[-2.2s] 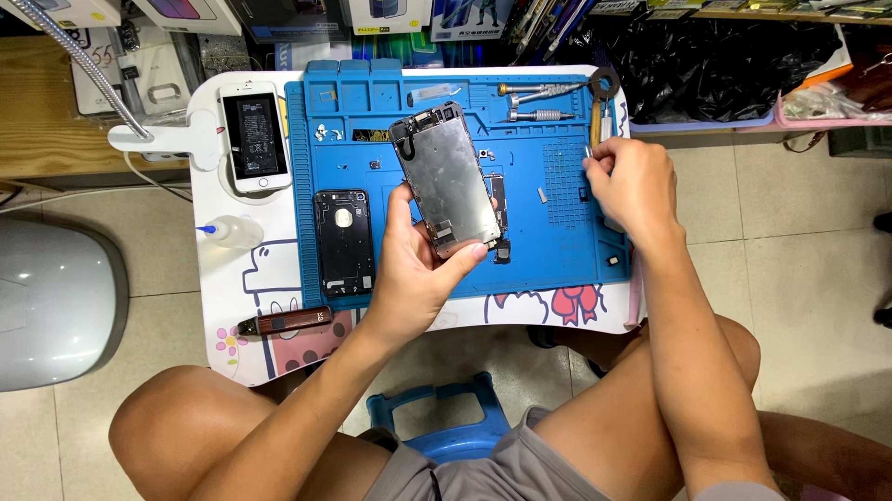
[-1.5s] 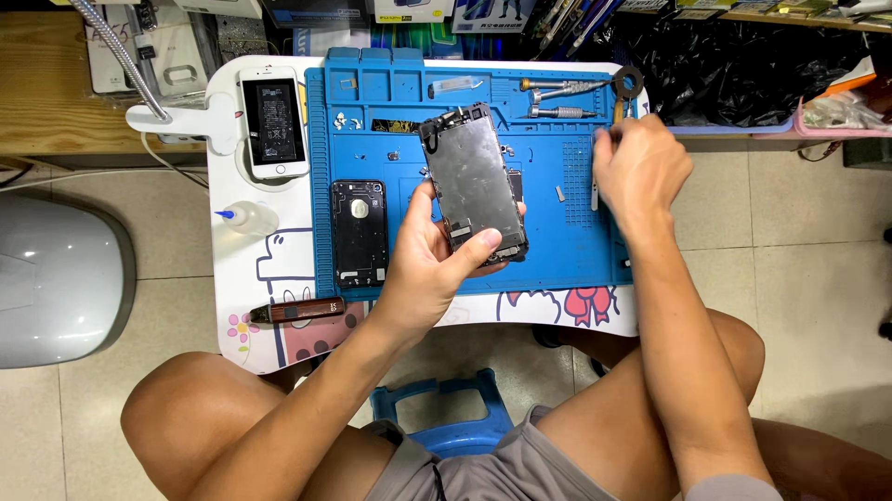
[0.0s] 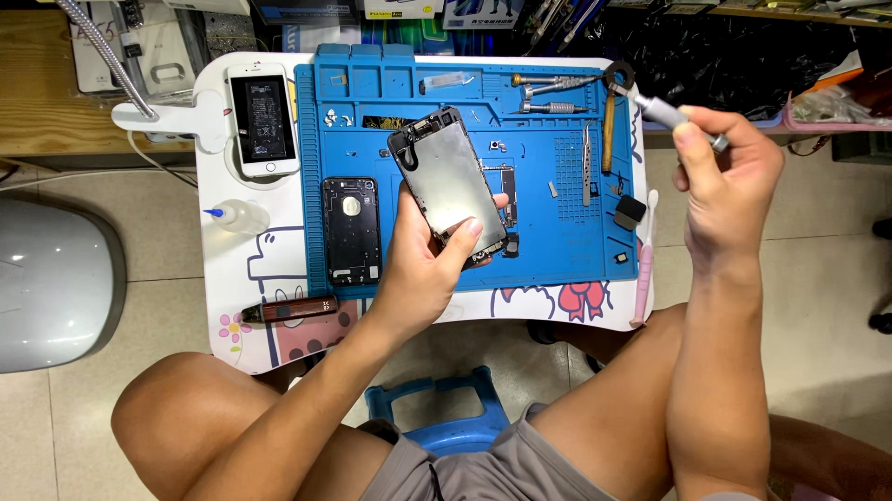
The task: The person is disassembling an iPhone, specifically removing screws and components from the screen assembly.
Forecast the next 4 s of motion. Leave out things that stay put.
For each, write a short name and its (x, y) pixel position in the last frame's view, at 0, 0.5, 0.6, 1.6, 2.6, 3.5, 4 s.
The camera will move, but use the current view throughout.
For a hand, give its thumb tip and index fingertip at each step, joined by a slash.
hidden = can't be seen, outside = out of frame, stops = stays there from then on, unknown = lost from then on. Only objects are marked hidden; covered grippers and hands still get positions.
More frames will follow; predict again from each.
iPhone screen assembly: (447, 188) (467, 199) (469, 202) (464, 202) (460, 202) stops
silver screwdriver: (669, 117) (631, 212) (611, 204) (580, 248) (627, 136) hidden hidden
left hand: (478, 220)/(460, 174) (490, 234)/(475, 184) (495, 236)/(480, 191) (499, 245)/(476, 199) (495, 242)/(462, 186) (492, 241)/(462, 186) (482, 237)/(461, 183)
right hand: (682, 125)/(680, 114) (678, 191)/(642, 194) (653, 175)/(614, 183) (547, 259)/(558, 245) (623, 139)/(617, 126) (563, 108)/(554, 103) (520, 84)/(529, 73)

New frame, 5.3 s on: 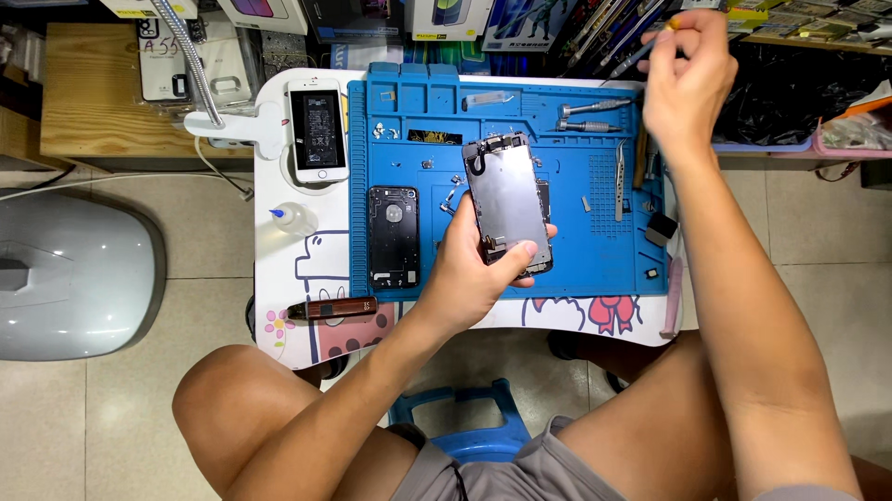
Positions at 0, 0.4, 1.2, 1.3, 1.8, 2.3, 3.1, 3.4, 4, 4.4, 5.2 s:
iPhone screen assembly: (507, 205) (509, 209) (504, 204) (502, 206) (506, 219) (510, 220) (510, 221) (510, 223) (511, 219) (511, 220) (500, 209)
gold-capped screwdriver: (647, 50) (599, 81) (671, 162) (675, 207) (614, 271) (610, 270) (607, 272) (603, 273) (611, 273) (607, 273) (586, 268)
left hand: (535, 245)/(514, 190) (539, 246)/(521, 201) (540, 251)/(510, 199) (538, 249)/(505, 193) (546, 263)/(491, 206) (553, 265)/(485, 205) (554, 269)/(491, 206) (549, 272)/(501, 208) (548, 269)/(508, 207) (552, 270)/(498, 208) (527, 255)/(487, 197)
right hand: (672, 30)/(674, 27) (616, 69)/(624, 58) (639, 166)/(736, 113) (646, 215)/(745, 168) (583, 283)/(661, 238) (579, 281)/(648, 242) (577, 284)/(643, 243) (574, 284)/(637, 245) (577, 285)/(645, 245) (574, 284)/(640, 246) (565, 263)/(589, 260)

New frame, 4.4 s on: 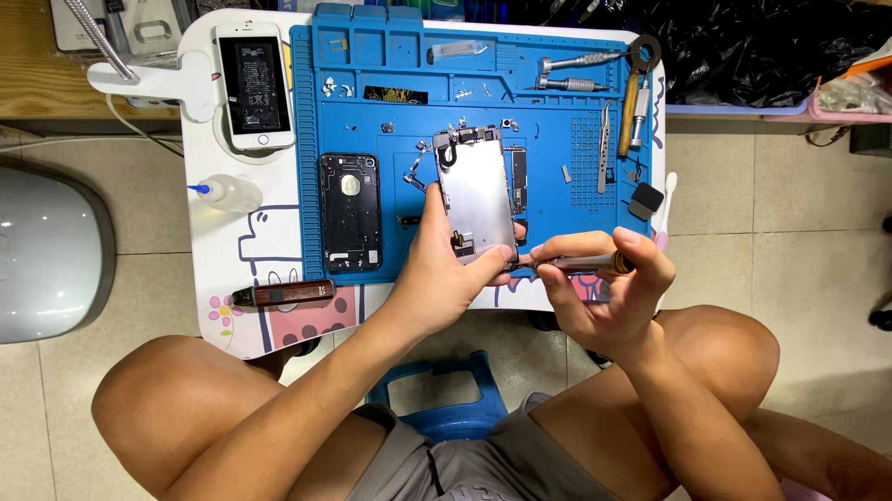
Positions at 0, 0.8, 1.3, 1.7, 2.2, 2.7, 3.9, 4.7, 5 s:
iPhone screen assembly: (475, 196) (464, 182) (466, 185) (459, 179) (463, 184) (464, 185) (446, 181) (432, 194) (436, 206)
gold-capped screwdriver: (578, 262) (557, 252) (562, 253) (551, 265) (559, 261) (559, 266) (553, 265) (549, 267) (545, 279)
left hand: (519, 254)/(462, 181) (493, 236)/(450, 168) (491, 241)/(457, 176) (488, 234)/(454, 171) (490, 238)/(461, 176) (489, 236)/(458, 176) (488, 220)/(456, 189) (487, 221)/(473, 196) (487, 223)/(504, 222)
right hand: (543, 270)/(618, 231) (534, 245)/(561, 243) (541, 248)/(551, 258) (538, 260)/(541, 280) (543, 254)/(546, 247) (533, 265)/(539, 247) (548, 265)/(554, 266) (546, 277)/(556, 258) (539, 288)/(536, 281)

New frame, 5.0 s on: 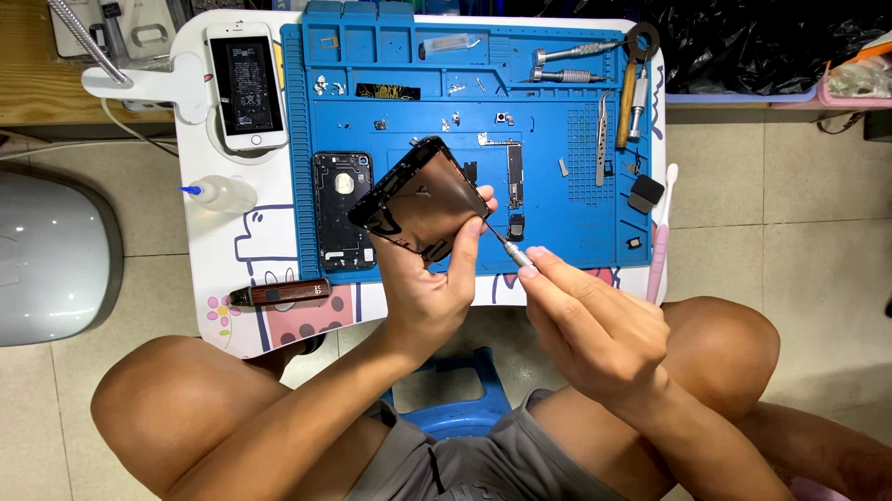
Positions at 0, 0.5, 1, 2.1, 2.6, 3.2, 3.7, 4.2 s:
iPhone screen assembly: (421, 198) (414, 196) (436, 194) (435, 224) (434, 236) (442, 253) stops
gold-capped screwdriver: (534, 270) (533, 262) (550, 257) (543, 261) (544, 260) (549, 267) stops
left hand: (474, 214)/(491, 212) (466, 209)/(483, 199) (484, 214)/(498, 194) (485, 223)/(499, 209) (487, 224)/(500, 210) (495, 232)/(498, 229) (494, 229)/(500, 226) (492, 228)/(490, 230)
right hand: (528, 279)/(524, 272) (530, 270)/(539, 249) (541, 245)/(543, 233) (529, 246)/(524, 259) (529, 246)/(531, 266) (543, 245)/(544, 263) (526, 250)/(529, 253) (528, 252)/(529, 256)

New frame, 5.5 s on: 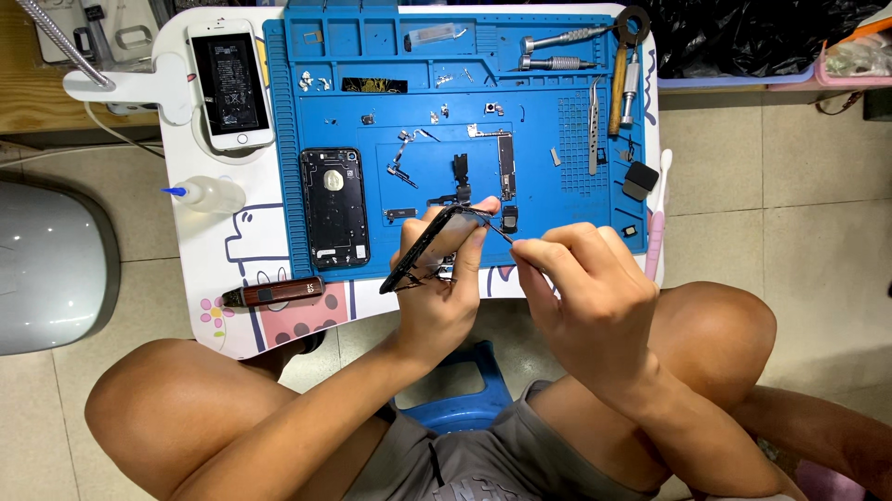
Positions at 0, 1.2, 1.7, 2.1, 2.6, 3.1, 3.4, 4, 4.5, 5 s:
iPhone screen assembly: (436, 246) (408, 216) (402, 184) (407, 179) (410, 178) (414, 182) (419, 182) stops
gold-capped screwdriver: (537, 262) (539, 242) (568, 222) (614, 176) (617, 181) (596, 190) (588, 192) (595, 197) (603, 172) (564, 225)
left hand: (483, 225)/(481, 222) (479, 203)/(475, 180) (478, 207)/(469, 173) (481, 213)/(473, 178) (482, 214)/(480, 187) (482, 219)/(477, 184) (486, 221)/(481, 183) (487, 220)/(481, 187) (487, 208)/(486, 177) (489, 212)/(478, 179)
right hand: (527, 244)/(519, 247) (523, 231)/(516, 220) (553, 221)/(551, 209) (610, 168)/(598, 154) (602, 177)/(593, 172) (574, 182)/(579, 185) (572, 186)/(577, 187) (579, 187)/(573, 185) (599, 173)/(586, 159) (540, 238)/(546, 216)

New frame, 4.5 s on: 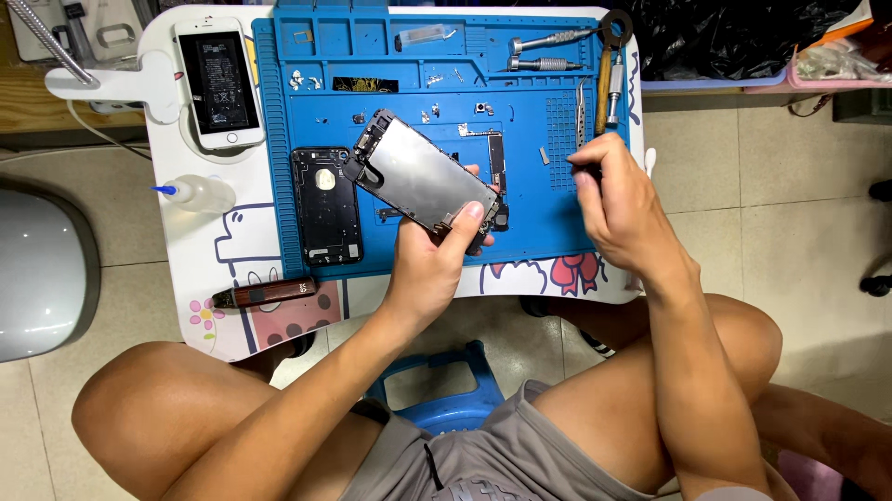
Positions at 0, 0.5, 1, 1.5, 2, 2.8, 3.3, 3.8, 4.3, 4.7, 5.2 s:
iPhone screen assembly: (422, 178) (418, 178) (418, 172) (419, 171) (420, 172) (421, 172) (424, 174) (405, 181) (415, 194) (424, 206) (429, 197)
gold-capped screwdriver: (592, 170) (556, 221) (566, 222) (567, 238) (572, 232) (551, 231) (547, 228) (534, 244) (531, 244) (531, 244) (545, 234)
left hand: (482, 205)/(479, 175) (482, 209)/(471, 177) (478, 209)/(469, 176) (478, 209)/(470, 175) (484, 206)/(478, 192) (477, 207)/(474, 203) (470, 210)/(469, 203) (460, 213)/(470, 215) (461, 223)/(468, 216) (465, 221)/(462, 206) (476, 209)/(479, 204)
right hand: (588, 171)/(575, 157) (533, 234)/(538, 212) (537, 233)/(531, 221) (525, 236)/(548, 200) (543, 215)/(513, 226) (516, 224)/(530, 224) (531, 214)/(524, 202) (522, 227)/(517, 247) (524, 229)/(518, 238) (513, 236)/(505, 243) (532, 224)/(525, 229)

